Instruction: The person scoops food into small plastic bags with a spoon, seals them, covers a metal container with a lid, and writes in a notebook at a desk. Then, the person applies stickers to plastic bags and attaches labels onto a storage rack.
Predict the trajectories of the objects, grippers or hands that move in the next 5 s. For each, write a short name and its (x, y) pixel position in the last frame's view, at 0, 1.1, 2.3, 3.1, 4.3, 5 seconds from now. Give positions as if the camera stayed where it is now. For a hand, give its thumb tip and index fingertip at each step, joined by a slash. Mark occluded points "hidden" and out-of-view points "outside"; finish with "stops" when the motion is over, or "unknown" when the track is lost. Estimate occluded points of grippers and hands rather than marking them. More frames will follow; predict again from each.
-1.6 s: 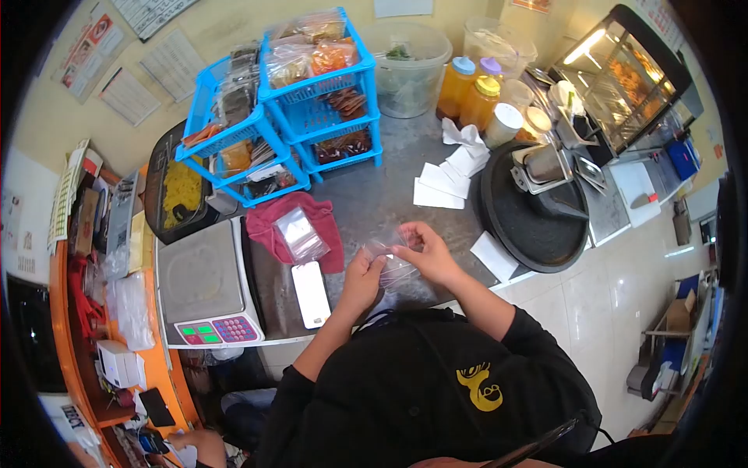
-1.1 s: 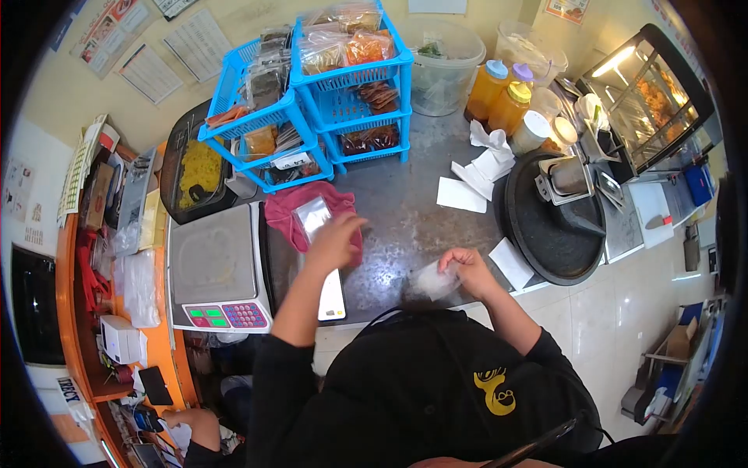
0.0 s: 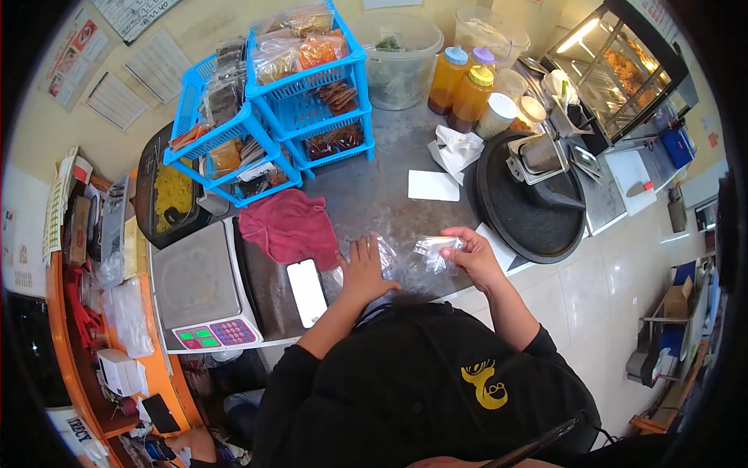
stack of clear plastic bags: (367, 257) hidden (355, 242) stops
left hand: (397, 279)/(371, 235) (392, 270)/(373, 238) (501, 192)/(499, 185) (501, 185)/(499, 183) (503, 177)/(502, 179) (511, 171)/(510, 177)
right hand: (443, 254)/(442, 236) (383, 289)/(384, 274) (537, 181)/(532, 184) (544, 190)/(541, 196) (544, 184)/(542, 185) (545, 187)/(544, 188)

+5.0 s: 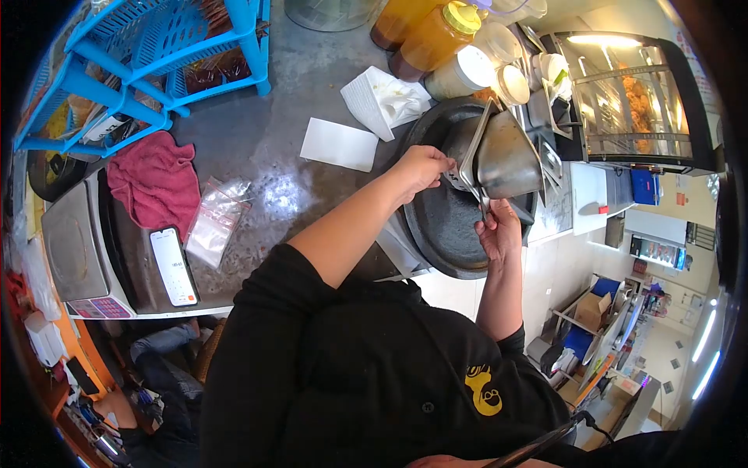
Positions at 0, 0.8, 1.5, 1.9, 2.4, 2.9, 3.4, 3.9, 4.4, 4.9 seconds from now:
white paper label marked 18-13: hidden (455, 201) (461, 262) (377, 246) (254, 272) (154, 304) (130, 315) (116, 336) (97, 302) (82, 294)
left hand: (456, 161)/(451, 168) (448, 217)/(446, 217) (457, 263)/(452, 258) (352, 213)/(351, 210) (197, 268)/(195, 260) (137, 312)/(139, 282) (122, 323)/(125, 307) (94, 329)/(101, 307) (82, 304)/(92, 295) (80, 289)/(85, 278)
right hand: (495, 198)/(493, 198) (487, 193)/(486, 198) (483, 189)/(479, 199) (453, 243)/(453, 218) (282, 281)/(276, 266) (170, 316)/(168, 301) (145, 330)/(145, 318) (131, 338)/(134, 329) (113, 334)/(112, 322) (81, 297)/(87, 293)

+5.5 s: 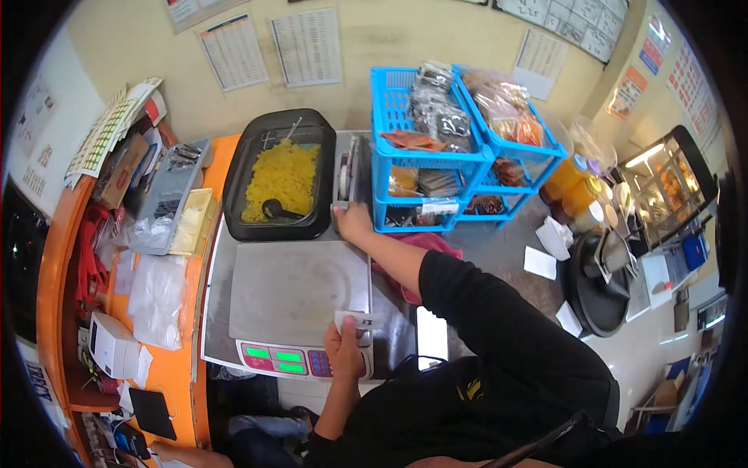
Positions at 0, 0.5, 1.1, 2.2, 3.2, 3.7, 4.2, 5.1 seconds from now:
white paper label marked 18-13: (355, 321) (357, 308) (368, 290) (399, 211) (406, 207) stops
left hand: (346, 318)/(351, 310) (346, 310)/(349, 303) (361, 290)/(366, 282) (405, 213)/(408, 207) (401, 232)/(386, 223) (359, 297)/(351, 279) (333, 310)/(325, 294) (344, 306)/(339, 292)
right hand: (335, 209)/(349, 207) (334, 217)/(343, 224) (374, 284)/(369, 280) (411, 202)/(413, 197) (412, 209)/(415, 191) (361, 238)/(360, 226) (338, 200)/(350, 205) (340, 228)/(348, 232)

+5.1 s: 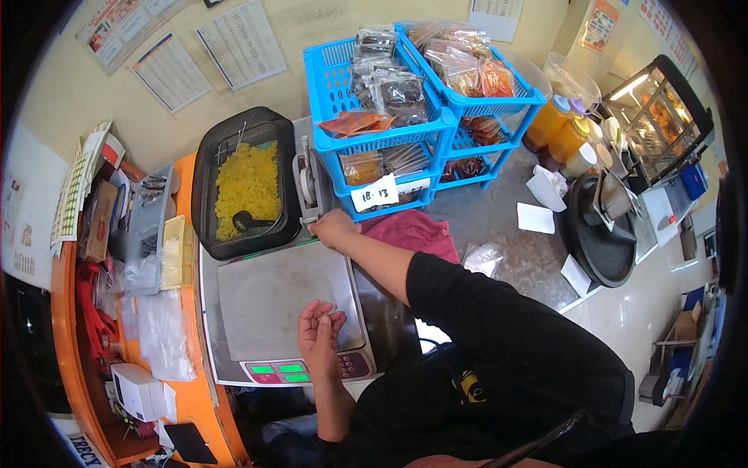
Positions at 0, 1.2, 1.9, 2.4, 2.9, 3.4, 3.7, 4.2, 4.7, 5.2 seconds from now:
left hand: (324, 317)/(316, 302) (383, 198)/(385, 203) (380, 197)/(382, 201) (380, 197)/(382, 201) (398, 239)/(384, 230) (389, 283)/(377, 271) (388, 306)/(376, 294) (418, 331)/(423, 331) (422, 348)/(423, 340) (392, 347)/(393, 340)
right hand: (310, 227)/(321, 229) (410, 210)/(408, 209) (394, 189)/(394, 192) (390, 191)/(398, 194) (390, 211)/(399, 203) (388, 195)/(391, 197) (403, 220)/(402, 217) (490, 260)/(486, 253) (414, 190)/(410, 181) (392, 158)/(388, 148)

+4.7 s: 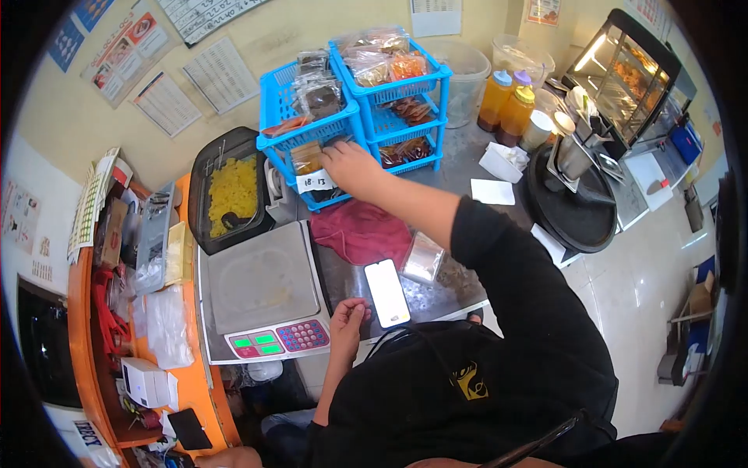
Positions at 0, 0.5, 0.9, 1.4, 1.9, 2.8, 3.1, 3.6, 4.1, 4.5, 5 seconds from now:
stack of clear plastic bags: (423, 259) (423, 259) (423, 259) (423, 259) (423, 259) (423, 259) (423, 259) (423, 259) (423, 259) (429, 248) (442, 246)
squeeze bottle with purple cap: (520, 82) (520, 82) (520, 82) (520, 82) (520, 82) (520, 82) (523, 79) (555, 40) (481, 130) (444, 171) (442, 173)
left hand: (361, 306)/(363, 301) (335, 307)/(338, 301) (332, 300)/(336, 295) (336, 298)/(339, 294) (357, 307)/(363, 308) (451, 290)/(447, 286) (451, 289)/(447, 285) (432, 287)/(429, 282) (410, 297)/(411, 292) (440, 268)/(416, 245) (447, 257)/(436, 228)
right hand: (332, 168)/(330, 162) (327, 149)/(325, 143) (320, 135)/(318, 126) (324, 145)/(324, 134) (402, 209)/(391, 204) (530, 76)/(533, 82) (536, 59)/(530, 64) (577, 8)/(567, 12) (520, 71)/(510, 78) (482, 158)/(475, 162) (475, 229)/(475, 231)

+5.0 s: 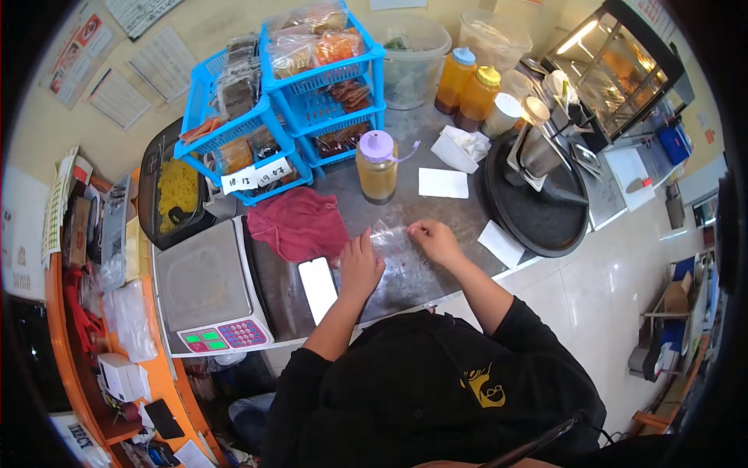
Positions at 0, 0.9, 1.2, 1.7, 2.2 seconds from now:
stack of clear plastic bags: (380, 243) (378, 257) (367, 249) (314, 245) (314, 248)
small clear plastic bag: hidden (388, 249) (393, 232) (404, 238) (392, 272)
left hand: (380, 260)/(367, 230) (381, 271)/(377, 236) (363, 264)/(358, 227) (360, 265)/(347, 238) (375, 280)/(377, 270)
right hand: (413, 230)/(414, 231) (387, 247)/(387, 243) (398, 226)/(398, 222) (414, 237)/(412, 235) (405, 260)/(391, 259)

